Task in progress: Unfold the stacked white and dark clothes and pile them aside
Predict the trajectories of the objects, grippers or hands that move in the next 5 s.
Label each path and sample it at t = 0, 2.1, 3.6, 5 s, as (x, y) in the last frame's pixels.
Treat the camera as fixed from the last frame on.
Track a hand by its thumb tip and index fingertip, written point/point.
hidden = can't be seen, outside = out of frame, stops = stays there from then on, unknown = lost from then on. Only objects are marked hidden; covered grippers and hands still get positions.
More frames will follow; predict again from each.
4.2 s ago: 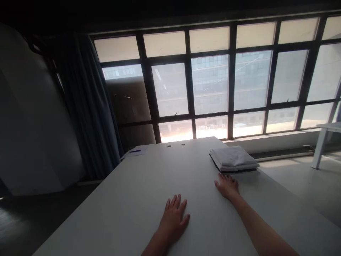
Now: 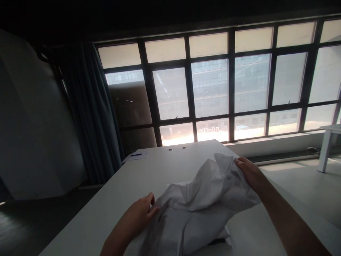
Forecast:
white shirt: (200, 203) (210, 205) (166, 212) (142, 209)
left hand: (156, 209)/(154, 209) (155, 200)/(157, 183) (128, 189)/(126, 186) unknown

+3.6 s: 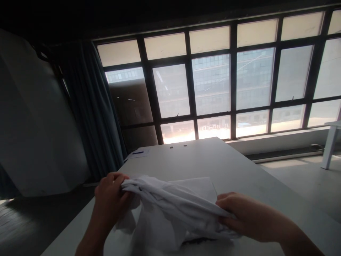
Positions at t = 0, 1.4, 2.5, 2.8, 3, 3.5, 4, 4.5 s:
white shirt: (168, 210) (144, 206) hidden hidden (99, 206) stops
white shirt: (200, 188) (200, 188) (200, 188) (200, 188) (189, 205) (198, 190) (192, 196) (181, 209)
right hand: (224, 221)/(226, 224) (184, 149)/(185, 148) (189, 244)/(179, 212) (203, 237)/(192, 214) (200, 219)/(197, 218) (211, 171)/(206, 174) (228, 158)/(222, 157) (197, 207)/(195, 197)

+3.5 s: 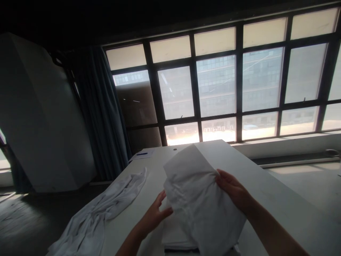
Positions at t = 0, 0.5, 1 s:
white shirt: (202, 199) (197, 204) (185, 217)
left hand: (171, 208)/(168, 191) (145, 185)/(149, 182) (164, 205)/(165, 206)
right hand: (216, 178)/(211, 180) (235, 164)/(228, 162) (201, 214)/(199, 203)

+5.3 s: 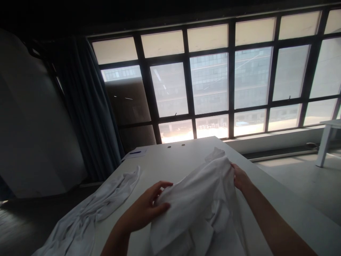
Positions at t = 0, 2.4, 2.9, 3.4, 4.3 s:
white shirt: (197, 206) (146, 173) (47, 199) (79, 224) (97, 209)
right hand: (227, 165)/(226, 167) (171, 112)/(185, 91) (140, 137)/(146, 126) (154, 226)/(152, 206) unknown

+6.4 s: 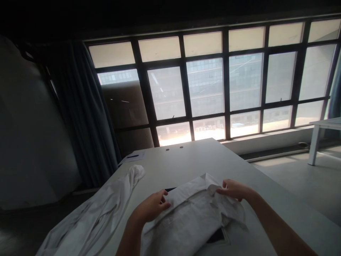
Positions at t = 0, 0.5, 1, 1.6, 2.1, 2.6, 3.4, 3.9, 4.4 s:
white shirt: (189, 213) (197, 207) (199, 203) (201, 203) (200, 203) (206, 199) (207, 210) (218, 214) (208, 210)
left hand: (170, 205)/(169, 197) (200, 227)/(196, 200) (207, 244)/(211, 242) (202, 223)/(199, 215) (202, 219)/(202, 218) (193, 199)/(192, 202) (177, 195)/(176, 189) (188, 221)/(191, 207) (168, 199)/(172, 193)
right hand: (218, 188)/(224, 189) (228, 169)/(227, 168) unknown

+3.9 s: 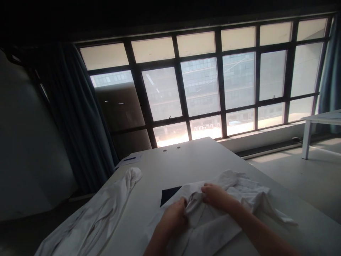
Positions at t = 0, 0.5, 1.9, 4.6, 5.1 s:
white shirt: (208, 213) (201, 210) (210, 211) (95, 213) (91, 224)
left hand: (184, 222)/(187, 207) (164, 200)/(168, 194) (203, 232)/(192, 201) unknown
right hand: (206, 200)/(205, 196) (218, 163)/(216, 166) (232, 180)/(230, 178) (162, 150)/(161, 149) (160, 226)/(157, 216)

